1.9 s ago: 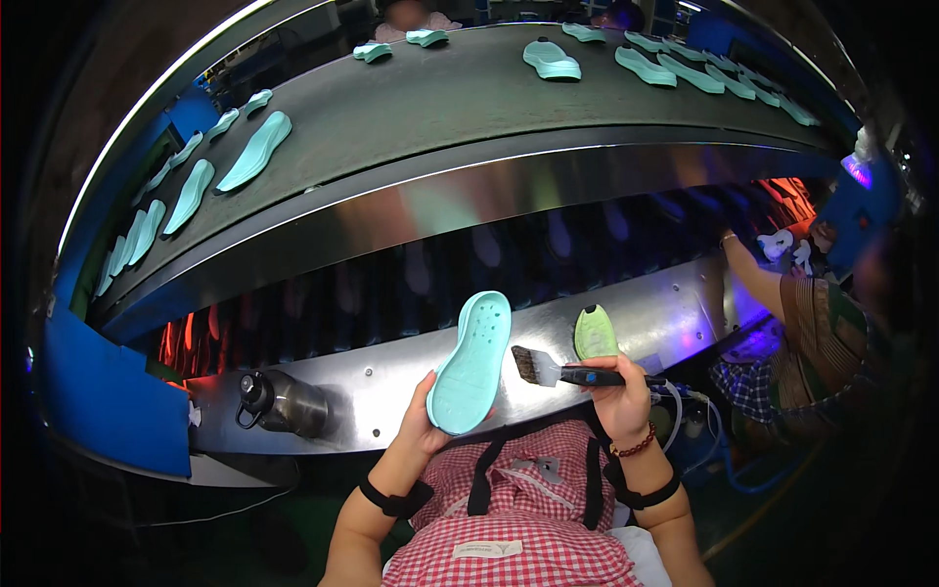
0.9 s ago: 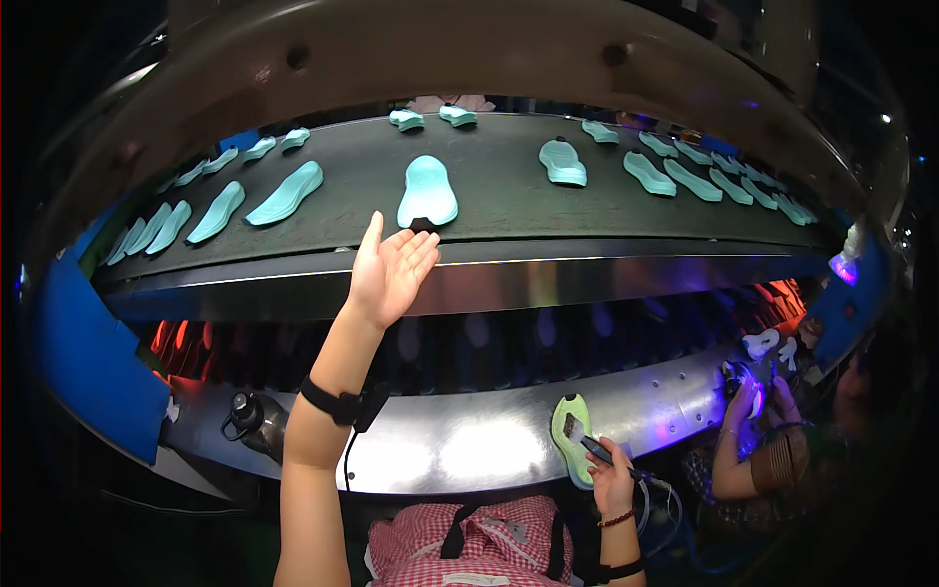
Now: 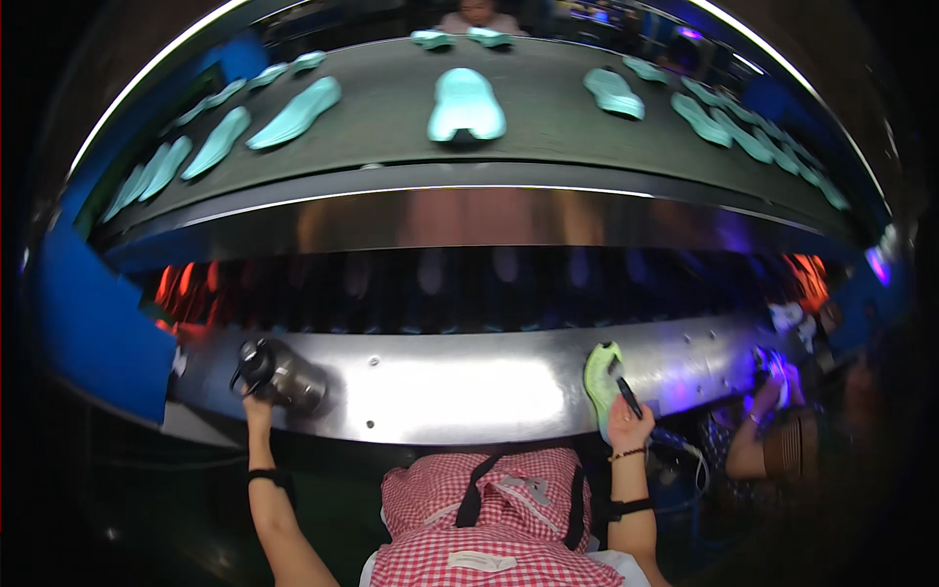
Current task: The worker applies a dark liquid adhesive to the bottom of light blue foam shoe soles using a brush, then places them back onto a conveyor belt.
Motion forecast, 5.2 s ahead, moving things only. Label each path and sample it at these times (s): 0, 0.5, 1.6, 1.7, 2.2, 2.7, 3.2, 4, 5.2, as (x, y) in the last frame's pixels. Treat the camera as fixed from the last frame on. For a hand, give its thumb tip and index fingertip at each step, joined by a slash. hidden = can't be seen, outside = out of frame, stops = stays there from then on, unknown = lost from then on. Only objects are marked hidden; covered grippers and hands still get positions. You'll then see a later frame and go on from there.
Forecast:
dark translucent water bottle: (282, 377) (331, 393) (559, 470) (558, 475) (557, 490) (554, 486) (558, 480) (535, 411) (540, 401)
left hand: (270, 391)/(261, 377) (321, 411)/(314, 403) (485, 490)/(487, 470) (487, 505)/(489, 482) (488, 554)/(491, 515) (488, 548)/(483, 515) (492, 549)/(491, 510) (487, 436)/(486, 420) (493, 419)/(483, 366)
right hand: (646, 403)/(633, 396) (638, 403)/(612, 396) (536, 515)/(562, 440) (537, 527)/(563, 454) (575, 562)/(598, 556) (588, 565)/(594, 566) (587, 560)/(594, 554) (531, 450)/(539, 388) (523, 449)/(532, 390)

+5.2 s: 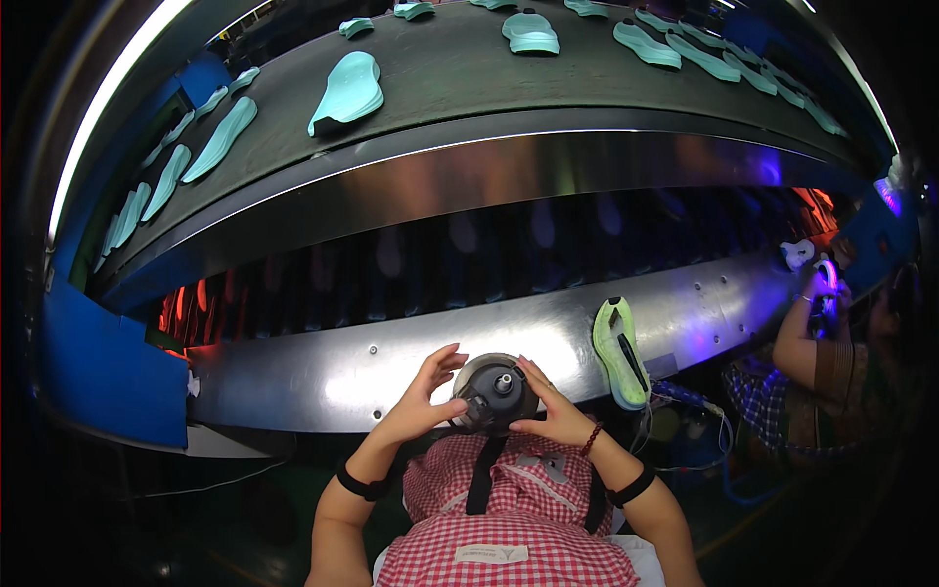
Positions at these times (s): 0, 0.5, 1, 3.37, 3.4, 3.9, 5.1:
left hand: (469, 405)/(457, 346) (499, 373)/(491, 344) (502, 371)/(503, 350) (511, 369)/(517, 358) (511, 370)/(517, 359) (506, 368)/(508, 356) (435, 392)/(425, 352)
right hand: (513, 431)/(518, 365) (525, 391)/(519, 364) (511, 395)/(521, 362) (522, 401)/(531, 367) (524, 397)/(531, 366) (534, 367)/(527, 358) (580, 438)/(584, 446)

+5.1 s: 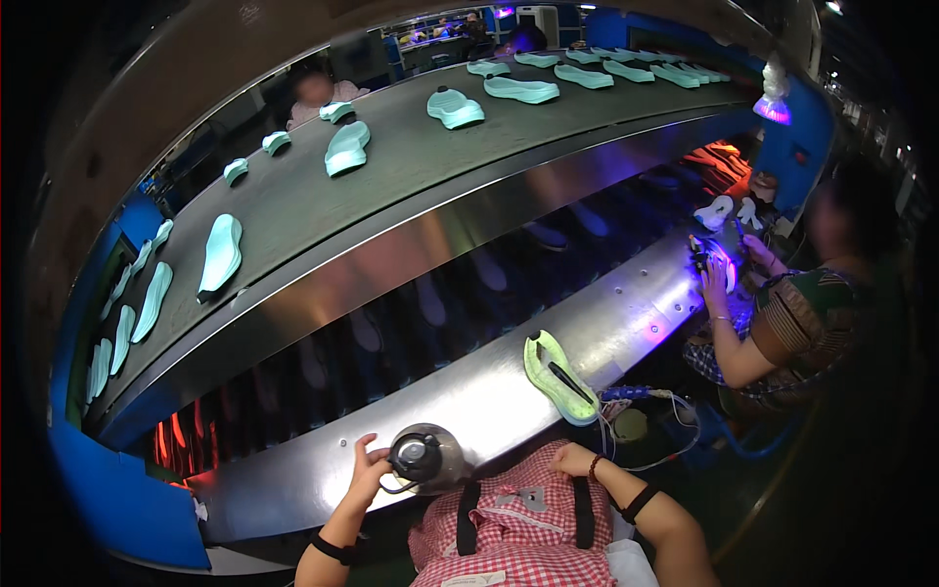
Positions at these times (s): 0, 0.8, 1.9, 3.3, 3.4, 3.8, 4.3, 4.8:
dark translucent water bottle: (427, 458) (296, 487) (319, 481) stops
left hand: (390, 468)/(373, 436) (262, 503)/(261, 496) (265, 465)/(259, 458) (271, 461)/(264, 453) (271, 461)/(264, 454) (274, 460)/(267, 452) (279, 460)/(270, 452) (288, 464)/(271, 453)
right hand: (548, 468)/(556, 474) (547, 484)/(567, 494) (568, 480)/(560, 480) (571, 468)/(574, 479) (568, 465)/(573, 476) (566, 463)/(569, 466) (574, 465)/(563, 459) (580, 474)/(568, 468)

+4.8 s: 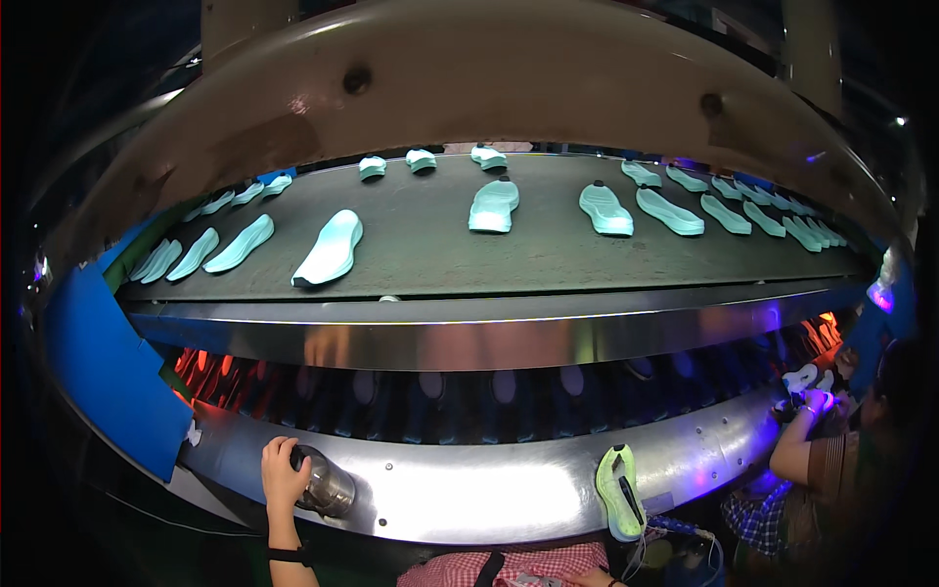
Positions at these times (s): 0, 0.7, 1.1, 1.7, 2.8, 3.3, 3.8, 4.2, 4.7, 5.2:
black-handled adhesive brush: (627, 492) (627, 492) (627, 492) (627, 492) (627, 492) (630, 483) (623, 487) (635, 484) (648, 478) (647, 475)
left hand: (307, 463)/(296, 444) (311, 466)/(298, 446) (312, 467)/(300, 447) (315, 467)/(302, 446) (320, 468)/(305, 441) (426, 331)/(413, 291) unknown
right hand: (569, 586)/(561, 576) (566, 578)/(562, 580) (562, 578)/(557, 577) (573, 576)/(571, 581) (600, 546)/(594, 559) (645, 502)/(620, 502) (635, 507)/(616, 503) (649, 494)/(641, 491) (655, 481)/(656, 481) (652, 489)/(650, 488)

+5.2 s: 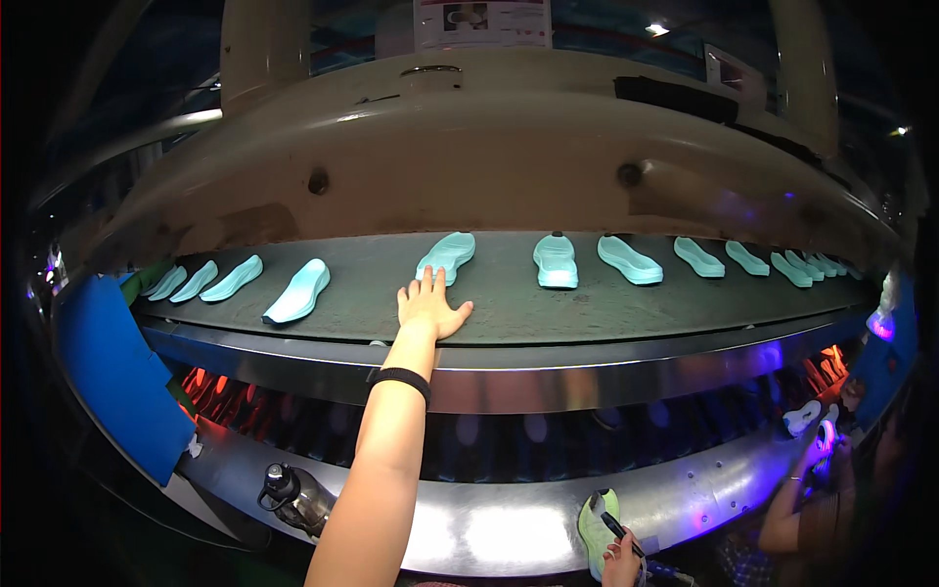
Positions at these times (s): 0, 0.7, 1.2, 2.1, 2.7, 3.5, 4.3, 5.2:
black-handled adhesive brush: (616, 528) (615, 527) (608, 523) (567, 516) (566, 546) (562, 563) (570, 565) (593, 577)
light blue foam shoe sole: (446, 258) (421, 349) (480, 531) (528, 540) (516, 531) (509, 512) (500, 495) (571, 524)
left hand: (468, 306)/(440, 269) (382, 374)/(369, 356) (471, 507)/(506, 515) (496, 506)/(546, 513) (484, 495)/(536, 503) (471, 485)/(532, 486) (447, 479)/(518, 470) (534, 523)/(561, 527)
right hand: (622, 543)/(618, 542) (620, 531)/(618, 518) (605, 525)/(605, 511) (561, 515)/(560, 506) (556, 550)/(552, 538) (561, 564)/(555, 549) (577, 567)/(572, 552) (585, 586)/(574, 573)

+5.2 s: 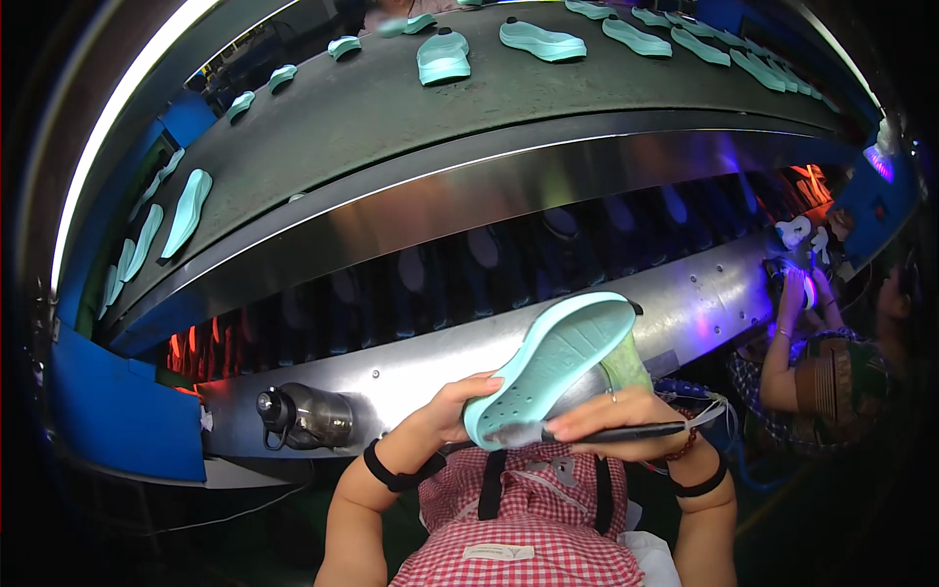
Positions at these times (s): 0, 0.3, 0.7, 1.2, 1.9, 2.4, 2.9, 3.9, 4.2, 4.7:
black-handled adhesive brush: (590, 433) (592, 431) (595, 430) (615, 438) (579, 418) (584, 457) (588, 401) (582, 405) (588, 406) (590, 434)
light blue foam shoe sole: (549, 367) (548, 394) (529, 384) (482, 360) (492, 379) (479, 363) (491, 330) (524, 310) (530, 308) (577, 353)
left hand: (498, 378)/(537, 374) (504, 389)/(537, 389) (460, 386)/(497, 371) (420, 326)/(496, 326) (422, 353)/(506, 340) (410, 352)/(485, 318) (439, 355)/(487, 312) (459, 347)/(514, 314) (459, 342)/(515, 312) (515, 347)/(555, 342)
right hand: (577, 460)/(558, 446) (589, 454)/(570, 443) (596, 444)/(581, 432) (592, 446)/(584, 426) (560, 437)/(554, 421) (571, 459)/(561, 443) (583, 410)/(572, 393) (567, 419)/(560, 401) (577, 425)/(565, 405) (589, 445)/(574, 432)

